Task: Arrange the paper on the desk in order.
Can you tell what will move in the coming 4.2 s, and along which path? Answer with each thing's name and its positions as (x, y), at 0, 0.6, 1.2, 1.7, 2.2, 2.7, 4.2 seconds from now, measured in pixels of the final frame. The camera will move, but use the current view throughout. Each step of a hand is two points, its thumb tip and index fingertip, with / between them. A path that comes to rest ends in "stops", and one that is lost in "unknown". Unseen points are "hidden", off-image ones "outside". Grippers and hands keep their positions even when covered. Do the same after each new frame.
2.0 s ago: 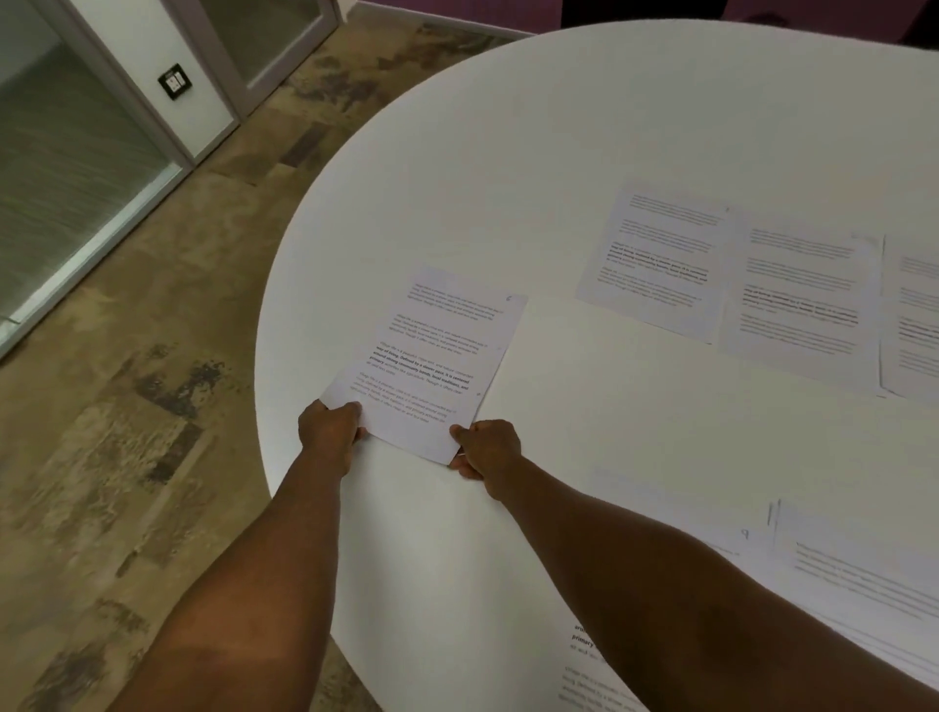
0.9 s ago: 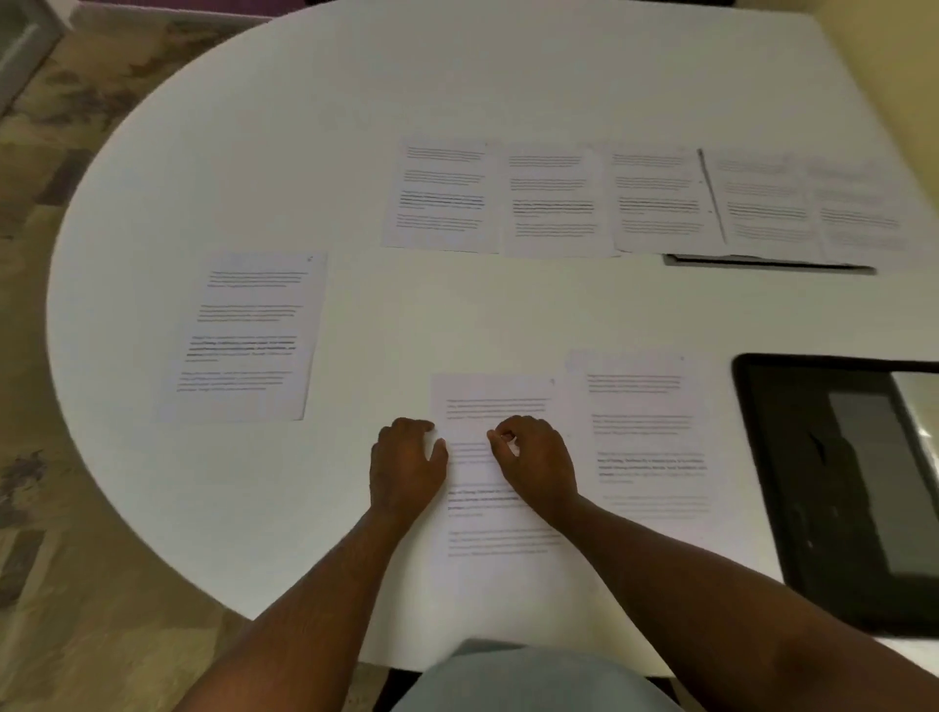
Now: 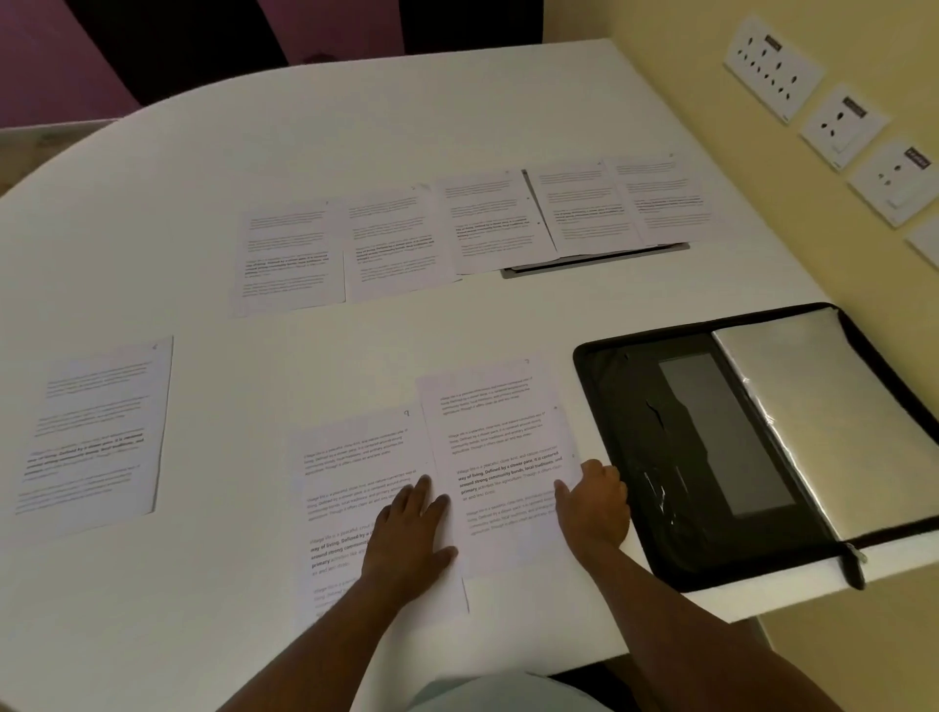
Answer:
printed sheet numbered 7: (499, 464) (555, 320) (414, 359) (266, 388) (244, 401) stops
printed sheet numbered 10: hidden (514, 456) (514, 456) (514, 456) (514, 456) (514, 456) (489, 455)
left hand: (456, 543)/(442, 488) (466, 546)/(454, 490) (329, 451)/(346, 446) (192, 456)/(188, 455) (191, 461)/(180, 482) (290, 489)/(268, 478) (499, 497)/(480, 483)
right hand: (556, 476)/(584, 468) (610, 361)/(614, 369) (474, 387)/(480, 404) (313, 405)/(325, 418) (284, 414)/(305, 429) (369, 447)/(377, 439) (512, 485)/(517, 476)

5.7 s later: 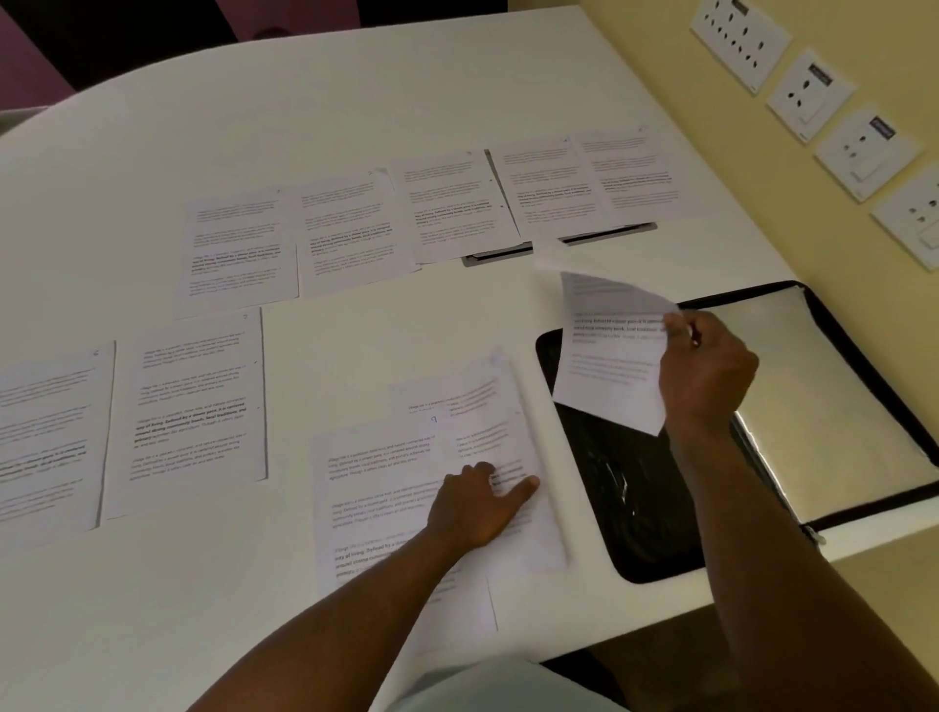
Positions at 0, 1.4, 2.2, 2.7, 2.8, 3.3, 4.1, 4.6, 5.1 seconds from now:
printed sheet numbered 8: (616, 349) (340, 372) stops
printed sheet numbered 9: (393, 529) (393, 529) (393, 529) (463, 540) (464, 539) (498, 512) (466, 336) (460, 329) (446, 316)
printed sheet numbered 10: (491, 455) (538, 430) stops
left hand: (535, 476)/(493, 464) (288, 412)/(279, 412) (394, 495)/(356, 494) (427, 534)/(368, 530) (433, 536)/(377, 533) (422, 522)/(425, 530) (404, 334)/(393, 326) (404, 326)/(386, 320) (435, 441)/(406, 434)
right hand: (677, 316)/(675, 321) (383, 356)/(394, 371) (511, 430)/(516, 426) (496, 508)/(529, 491) (499, 507)/(524, 493) (543, 481)/(543, 486) (511, 303)/(519, 311) (504, 298)/(517, 298) (521, 409)/(528, 396)

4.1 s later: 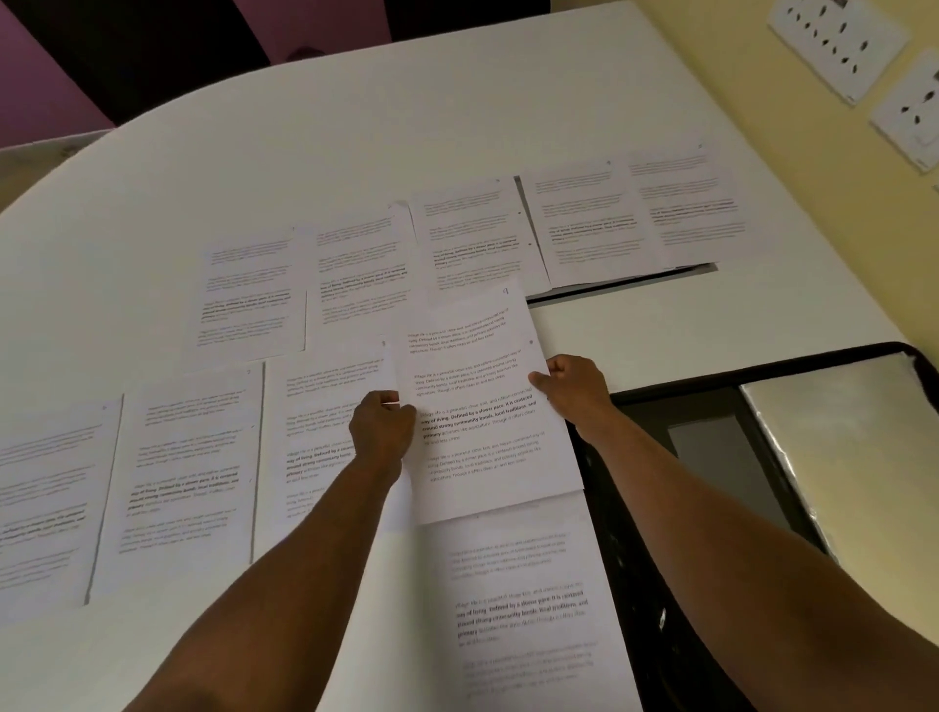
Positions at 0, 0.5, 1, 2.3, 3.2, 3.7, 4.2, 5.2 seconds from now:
printed sheet numbered 9: (481, 404) (477, 390) (464, 379) stops
printed sheet numbered 10: (531, 609) (531, 609) (531, 609) (492, 653) (587, 537) (611, 369) (604, 314) (600, 313)
left hand: (408, 408)/(396, 395) (411, 391)/(393, 382) (435, 538)/(406, 524) (405, 664)/(412, 657) (487, 531)/(490, 533) (542, 375)/(541, 379) (546, 310)/(543, 310) (561, 344)/(538, 335)
right hand: (531, 374)/(541, 384) (525, 361)/(542, 360) (538, 506)/(548, 486) (559, 639)/(588, 594) (678, 502)/(673, 516) (684, 327)/(675, 329) (665, 281)/(657, 289) (660, 328)/(678, 322)

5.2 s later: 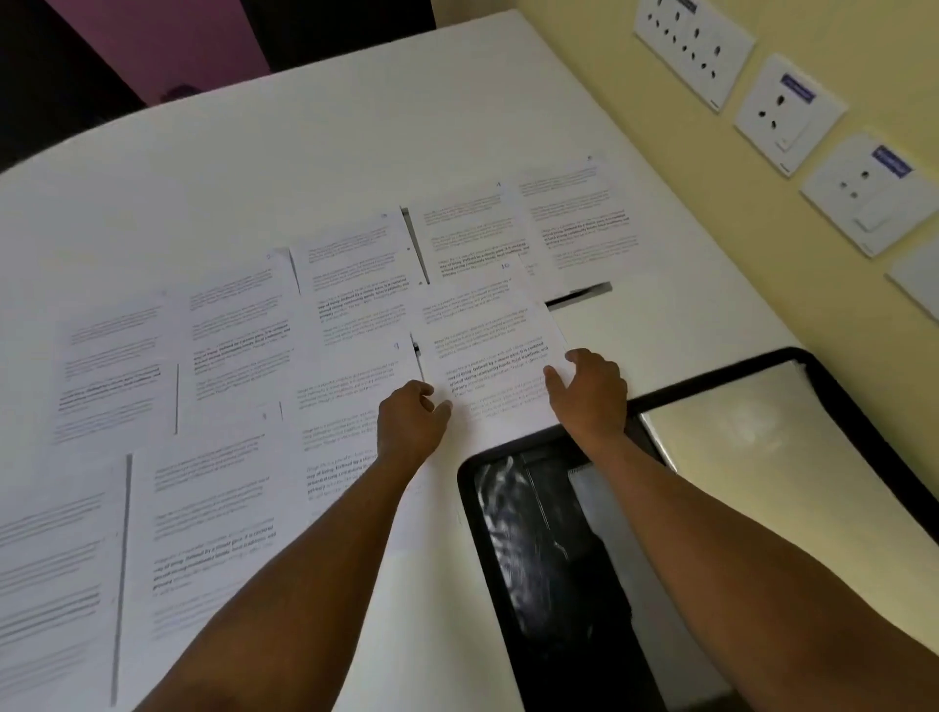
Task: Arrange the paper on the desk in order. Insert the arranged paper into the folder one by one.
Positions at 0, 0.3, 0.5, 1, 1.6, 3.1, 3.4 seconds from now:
black zip folder with clear sleeves: (704, 536) (704, 536) (704, 536) (704, 536) (704, 536) hidden (672, 587)
left hand: (446, 398)/(425, 388) (463, 474)/(444, 458) (467, 537)/(448, 511) (479, 698)/(461, 616) outside/(489, 693) unknown
right hand: (548, 367)/(569, 356) (535, 456)/(558, 432) (532, 519)/(558, 481) (529, 689)/(569, 620) outside unknown

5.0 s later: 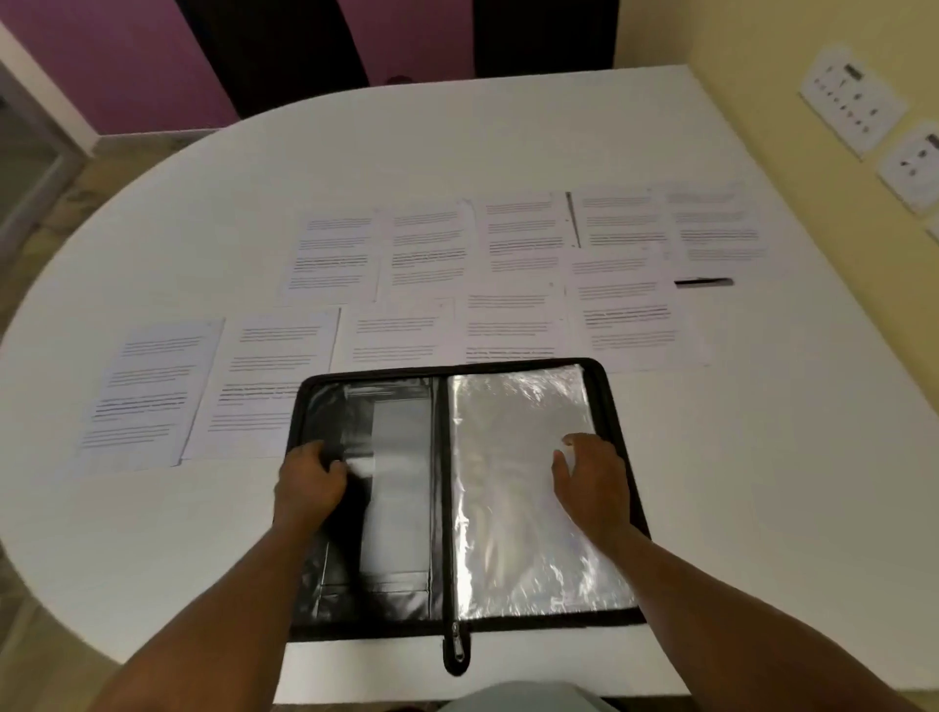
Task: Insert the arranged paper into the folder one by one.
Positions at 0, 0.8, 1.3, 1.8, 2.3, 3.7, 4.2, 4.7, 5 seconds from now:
printed sheet numbered 1: (332, 255) (332, 255) (328, 251) (327, 243) (323, 234) (537, 303) (577, 258) (569, 273) (569, 272)
left hand: (338, 468)/(324, 452) (306, 303)/(284, 293) (310, 274)/(270, 281) (287, 262)/(285, 260) (270, 261)/(264, 248) (442, 349)/(450, 354) (513, 388)/(506, 367) (511, 375)/(511, 383) (507, 365)/(508, 375)
right hand: (559, 456)/(566, 443) (368, 297)/(384, 284) (365, 270)/(387, 261) (367, 261)/(373, 258) (380, 276)/(380, 275) (582, 301)/(587, 294) (608, 270)/(609, 268) (602, 282)/(602, 279) (603, 283)/(604, 279)

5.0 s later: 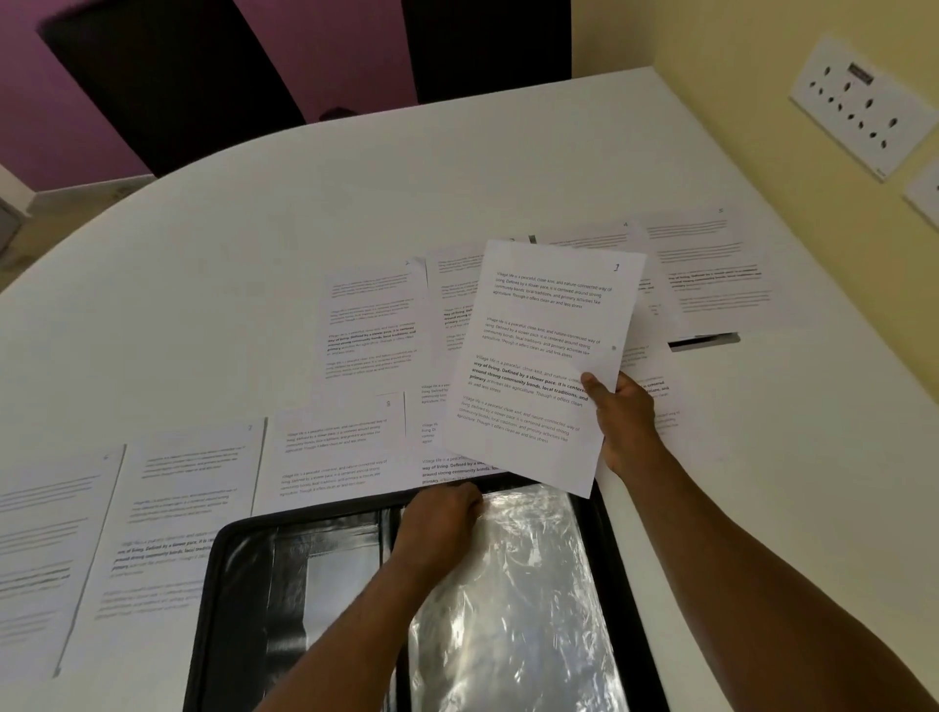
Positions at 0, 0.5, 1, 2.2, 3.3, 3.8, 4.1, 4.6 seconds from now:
printed sheet numbered 1: (540, 363) (532, 351) (504, 345) (499, 417) (481, 464) (487, 486) (485, 509) (489, 537)
left hand: (472, 496)/(476, 505) (478, 500)/(475, 504) (483, 521)/(480, 519) (480, 503)/(482, 501) (488, 507)/(488, 512) (495, 501)/(494, 511) stops
right hand: (583, 375)/(584, 368) (571, 374)/(573, 364) (531, 383)/(533, 370) (539, 430)/(536, 410) (509, 452)/(505, 441) (532, 476)/(531, 465) (514, 465)/(523, 466) (513, 443)/(521, 441)

